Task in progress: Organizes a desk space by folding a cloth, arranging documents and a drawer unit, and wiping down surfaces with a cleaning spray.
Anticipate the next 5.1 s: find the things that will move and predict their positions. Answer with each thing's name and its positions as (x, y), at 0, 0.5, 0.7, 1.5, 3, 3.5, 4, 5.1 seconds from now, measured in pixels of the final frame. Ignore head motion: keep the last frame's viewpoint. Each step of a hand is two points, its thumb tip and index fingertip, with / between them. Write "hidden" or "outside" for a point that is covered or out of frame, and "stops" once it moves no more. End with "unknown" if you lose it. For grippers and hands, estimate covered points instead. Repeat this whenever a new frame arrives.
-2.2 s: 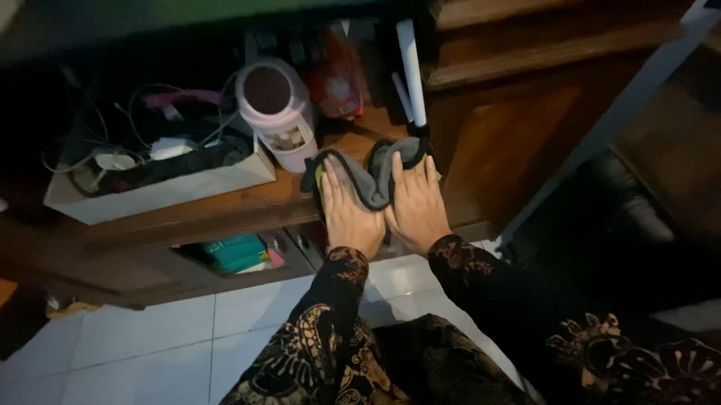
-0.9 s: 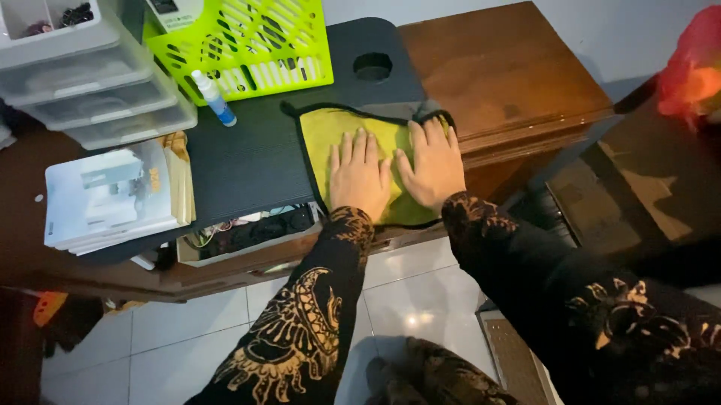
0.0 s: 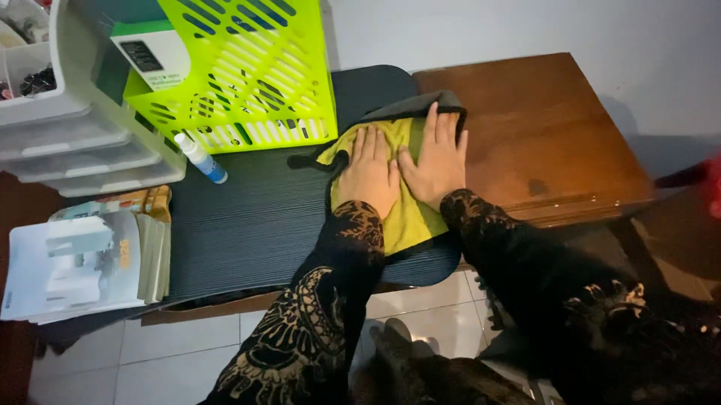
yellow and grey cleaning cloth: (394, 174) (430, 180) (465, 163) (511, 146) (532, 111) (528, 146) (476, 112) (511, 140)
left hand: (394, 161)/(380, 129) (399, 127)/(390, 120) (445, 92)/(439, 84) (510, 126)/(515, 91) (534, 111)/(532, 78) (531, 158)/(517, 123) (476, 106)/(457, 78) (515, 150)/(506, 116)
right hand: (402, 147)/(440, 103) (472, 158)/(509, 117) (518, 160)/(567, 120) (538, 140)/(560, 121) (541, 113)/(562, 91) (537, 161)/(555, 140) (483, 119)/(492, 95) (523, 152)/(553, 133)

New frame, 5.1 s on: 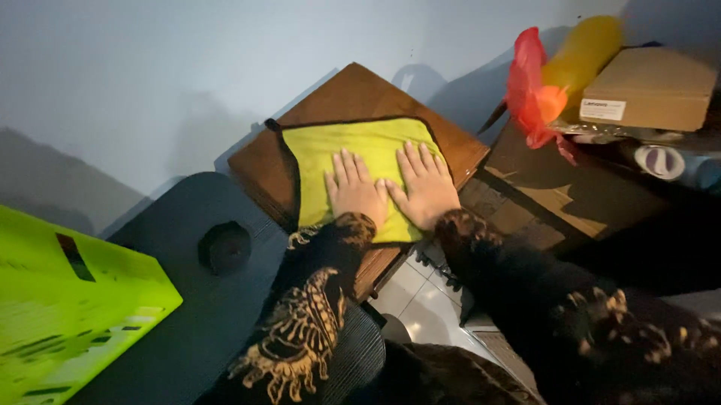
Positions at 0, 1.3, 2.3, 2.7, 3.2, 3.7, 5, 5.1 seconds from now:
yellow and grey cleaning cloth: (372, 174) (357, 127) (351, 159) (366, 175) (375, 181) (382, 144) (249, 359) (247, 362)
left hand: (381, 180)/(354, 153) (353, 118)/(330, 88) (354, 180)/(333, 157) (330, 176)/(320, 168) (308, 167)/(297, 171) (261, 102)/(268, 104) (178, 401)/(115, 388) outside/(119, 393)
right hand: (388, 184)/(402, 150) (365, 122)/(379, 89) (366, 185)/(382, 149) (411, 181)/(426, 170) (444, 181)/(452, 188) (514, 105)/(500, 111) (330, 261)/(330, 217) (326, 264)/(332, 230)

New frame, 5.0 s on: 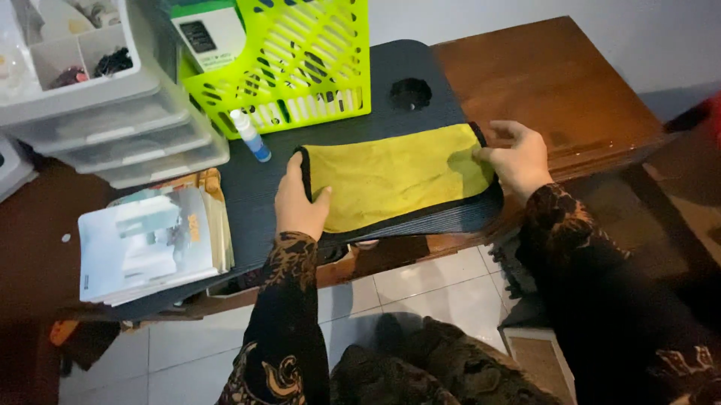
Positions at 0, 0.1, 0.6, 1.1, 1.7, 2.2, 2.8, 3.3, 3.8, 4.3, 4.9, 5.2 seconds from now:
yellow and grey cleaning cloth: (397, 180) (394, 181) (380, 180) (343, 178) (346, 178) (354, 176) stops
lime green file holder: (287, 68) (287, 68) (287, 68) (287, 68) (287, 68) (287, 68) (299, 44) (320, 45) (342, 59) (395, 57) (395, 55) (407, 53)
small blue and white spray bottle: (251, 136) (251, 136) (251, 136) (251, 136) (251, 136) (251, 136) (255, 130) (242, 137) (239, 131) (238, 116) stops
left hand: (327, 188)/(297, 152) (327, 193)/(297, 158) (368, 196)/(338, 167) (297, 213)/(277, 194) (340, 201)/(307, 175) (285, 151)/(244, 143) (276, 139)/(252, 136) (262, 144)/(239, 147) (257, 142)/(236, 143) (246, 126)/(203, 103) (284, 57)/(307, 56) (300, 65)/(316, 65)
right hand: (479, 153)/(492, 122) (471, 155)/(487, 134) (443, 162)/(456, 145) (314, 185)/(309, 154) (349, 188)/(358, 150) (355, 84)/(382, 43) (346, 81)/(335, 7) (371, 94)/(354, 33) (402, 102)/(401, 39) (457, 99)/(443, 57) (451, 101)/(445, 83) (450, 96)/(449, 72)

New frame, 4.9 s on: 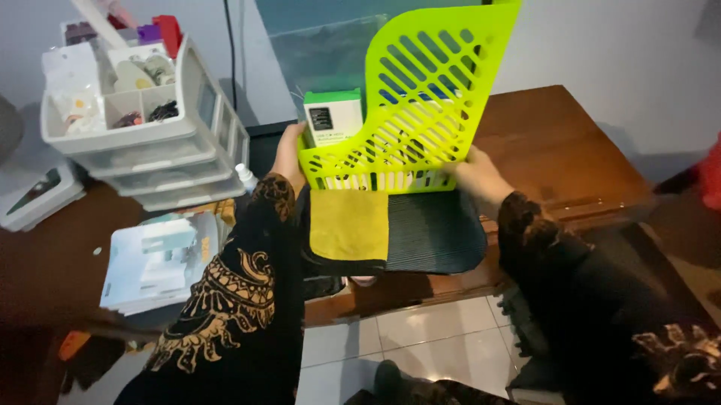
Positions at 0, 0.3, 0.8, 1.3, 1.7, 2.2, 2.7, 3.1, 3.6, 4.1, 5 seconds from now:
lime green file holder: (397, 126) (406, 126) (432, 97) (521, 43) (550, 39) (558, 56) (549, 58) (550, 65) (546, 58) (527, 76) (527, 76)
left hand: (300, 123)/(320, 123) (313, 131)/(328, 130) (336, 92)/(355, 92) (425, 35)/(444, 43) (458, 49)/(467, 57) (464, 65)/(466, 74) (471, 51)/(475, 64) (470, 65)/(474, 75) (468, 64)/(474, 74) (472, 65)/(446, 80) (379, 194)/(375, 182)
right hand: (445, 168)/(440, 151) (442, 165)/(442, 143) (485, 121)/(487, 97) (586, 52)/(585, 33) (608, 47)/(600, 24) (601, 77)/(605, 42) (591, 86)/(585, 56) (586, 105)/(584, 75) (583, 96)/(581, 79) (585, 110)/(609, 88) (400, 199)/(407, 160)

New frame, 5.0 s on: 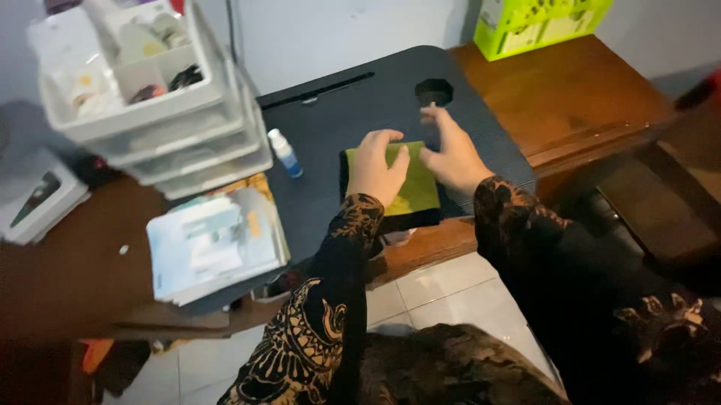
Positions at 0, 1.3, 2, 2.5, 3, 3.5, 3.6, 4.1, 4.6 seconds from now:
white plastic drawer unit: (158, 101) (158, 101) (199, 100) (211, 93) (213, 89) (175, 60) (172, 45) outside outside
stack of booklets: (216, 245) (227, 222) (267, 211) stops
left hand: (404, 147)/(398, 136) (182, 243)/(176, 246) (150, 80)/(173, 102) (160, 76)/(167, 96) (162, 77)/(151, 70) (120, 29)/(107, 25) (115, 15)/(98, 9) outside outside
right hand: (422, 152)/(426, 110) (275, 204)/(292, 192) (264, 42)/(279, 45) (266, 30)/(284, 43) (272, 23)/(276, 34) outside outside outside outside

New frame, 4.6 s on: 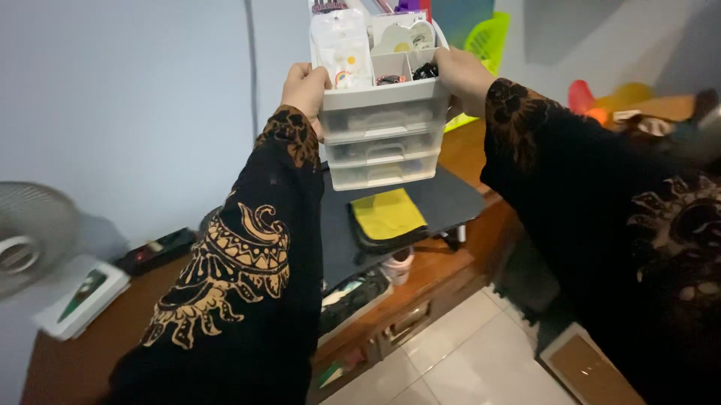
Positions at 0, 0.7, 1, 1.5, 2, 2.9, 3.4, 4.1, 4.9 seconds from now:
white plastic drawer unit: (380, 104) (503, 104) (515, 115) (516, 129) (510, 138) (505, 137) (515, 136) (520, 134) (512, 139)
left hand: (327, 81)/(321, 71) (464, 78)/(460, 71) (481, 87)/(478, 80) (487, 101)/(487, 94) (477, 105)/(477, 104) (500, 109)/(491, 132) (507, 111)/(496, 133) (512, 108)/(498, 130) (485, 167)/(471, 168)
right hand: (437, 55)/(427, 64) (578, 65)/(561, 68) (593, 80)/(579, 85) (587, 106)/(581, 104) (564, 125)/(583, 110) (522, 167)/(529, 168) (528, 169)/(538, 167) (529, 169)/(544, 165) (505, 198)/(509, 192)

